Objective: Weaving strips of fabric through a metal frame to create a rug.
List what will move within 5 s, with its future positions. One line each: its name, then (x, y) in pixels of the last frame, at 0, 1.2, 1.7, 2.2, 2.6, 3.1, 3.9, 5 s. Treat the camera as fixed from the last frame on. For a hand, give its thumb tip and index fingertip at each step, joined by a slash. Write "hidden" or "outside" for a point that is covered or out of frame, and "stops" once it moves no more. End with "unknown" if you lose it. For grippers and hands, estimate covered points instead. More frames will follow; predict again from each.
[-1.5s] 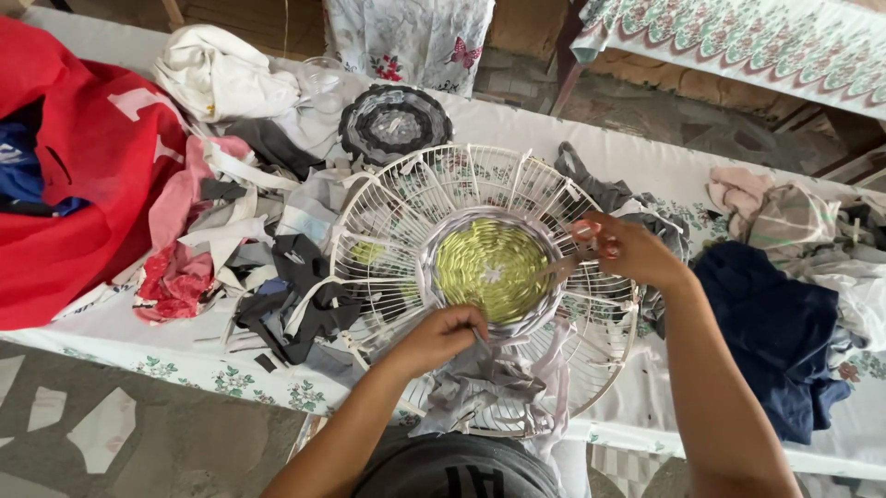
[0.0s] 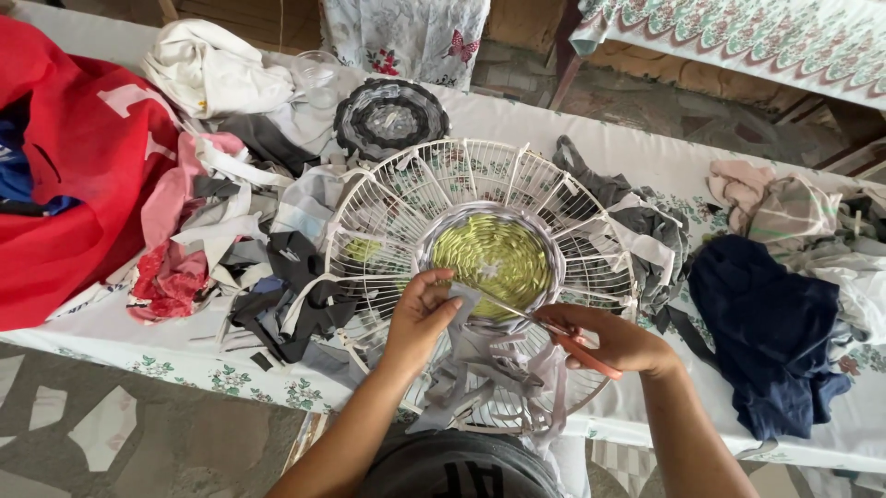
orange-handled scissors: (543, 326) (537, 337) (536, 343) (529, 347) (529, 350) (532, 346) (532, 258) (532, 258)
grey fabric strip: (464, 329) (466, 328) (461, 333) (469, 344) (471, 347) (482, 336) (504, 345) (493, 337)
left hand: (465, 307)/(454, 274) (465, 309)/(446, 258) (458, 311)/(447, 260) (459, 322)/(464, 298) (476, 333)/(478, 313) (469, 319)/(469, 307) (507, 338)/(521, 315) (470, 314)/(490, 299)
right hand: (557, 368)/(538, 312) (546, 372)/(532, 328) (550, 380)/(529, 340) (568, 378)/(531, 348) (571, 388)/(521, 355) (538, 366)/(519, 331) (547, 335)/(547, 332) (542, 323)/(542, 325)

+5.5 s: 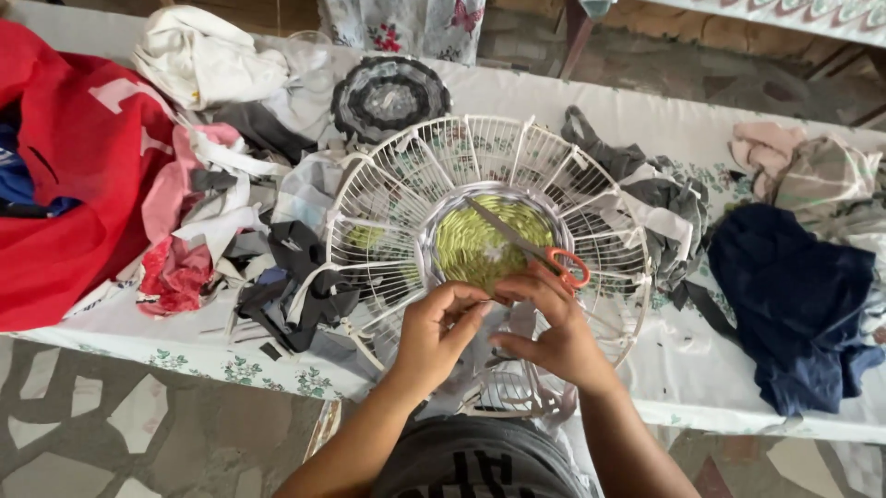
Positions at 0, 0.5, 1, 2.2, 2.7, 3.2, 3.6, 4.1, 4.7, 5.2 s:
orange-handled scissors: (533, 250) (533, 250) (533, 250) (533, 250) (533, 250) (533, 250) (533, 250) (524, 257) (535, 274) (505, 324)
grey fabric strip: (491, 332) (494, 343) (494, 344) (494, 349) (504, 344) (507, 346) (506, 345) (493, 357) (478, 342) (465, 326)
left hand: (484, 312)/(486, 298) (489, 328)/(490, 309) (488, 320)/(487, 298) (493, 327)/(497, 316) (506, 336)/(504, 308) (512, 346)/(506, 339) (511, 351)/(507, 340) (497, 343)/(497, 327) (466, 310)/(468, 301) (450, 294)/(448, 281)
right hand: (490, 346)/(499, 289) (507, 328)/(506, 313) (499, 325)/(508, 309) (503, 330)/(504, 307) (518, 329)/(509, 319) (517, 329)/(517, 330) (518, 330)/(517, 332) (532, 297)/(530, 278) (553, 310)/(553, 282) (516, 373)/(514, 317)

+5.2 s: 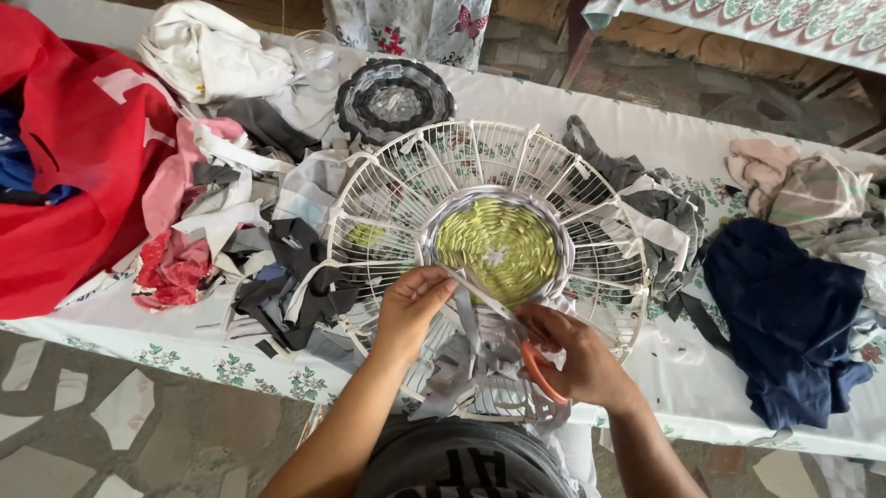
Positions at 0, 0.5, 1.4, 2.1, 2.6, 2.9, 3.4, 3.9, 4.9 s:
orange-handled scissors: (509, 320) (505, 321) (508, 321) (526, 245) stops
grey fabric strip: (468, 321) (466, 321) (464, 322) (469, 336) (459, 339) (453, 339) (507, 337) (477, 342) (492, 341)
left hand: (453, 288)/(452, 275) (449, 293)/(449, 280) (446, 291)/(442, 283) (469, 306)/(471, 283) (453, 300)/(462, 282) (438, 290)/(442, 275) (506, 345)/(501, 328) (461, 316)/(462, 324) (498, 325)/(498, 317)
right hand: (516, 369)/(516, 313) (518, 364)/(517, 314) (529, 360)/(517, 314) (543, 265)/(549, 244) (560, 325)/(550, 321) (554, 326)/(551, 322) (578, 305)/(562, 300) (575, 308)/(556, 297) (503, 314)/(510, 315)

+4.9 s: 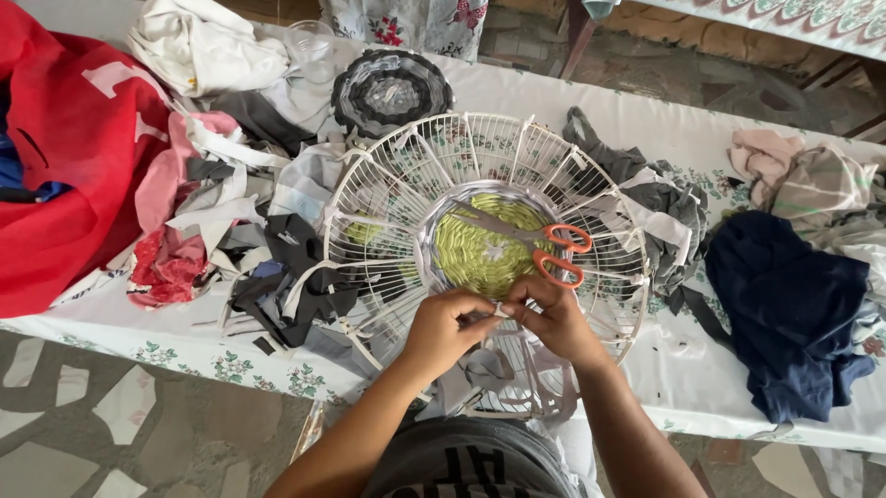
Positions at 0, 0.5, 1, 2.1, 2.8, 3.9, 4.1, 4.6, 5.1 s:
orange-handled scissors: (530, 239) (530, 239) (530, 239) (530, 239) (530, 239) (520, 288) (504, 312) (516, 317) (497, 332)
grey fabric strip: (491, 339) (488, 340) (488, 340) (492, 341) (493, 340) (472, 334) (473, 331) (464, 319) (460, 317)
left hand: (497, 323)/(497, 315) (493, 318)/(491, 307) (493, 325)/(489, 316) (497, 321)/(497, 304) (489, 326)/(489, 317) (473, 320)/(474, 313) (474, 319)/(472, 314) (464, 305)/(464, 298) (455, 302)/(461, 297)
right hand: (502, 312)/(509, 313) (498, 317)/(496, 307) (495, 312)/(495, 305) (500, 326)/(501, 317) (517, 306)/(513, 297) (529, 313)/(525, 286) (507, 346)/(509, 308) (522, 348)/(523, 319) (512, 365)/(510, 329)

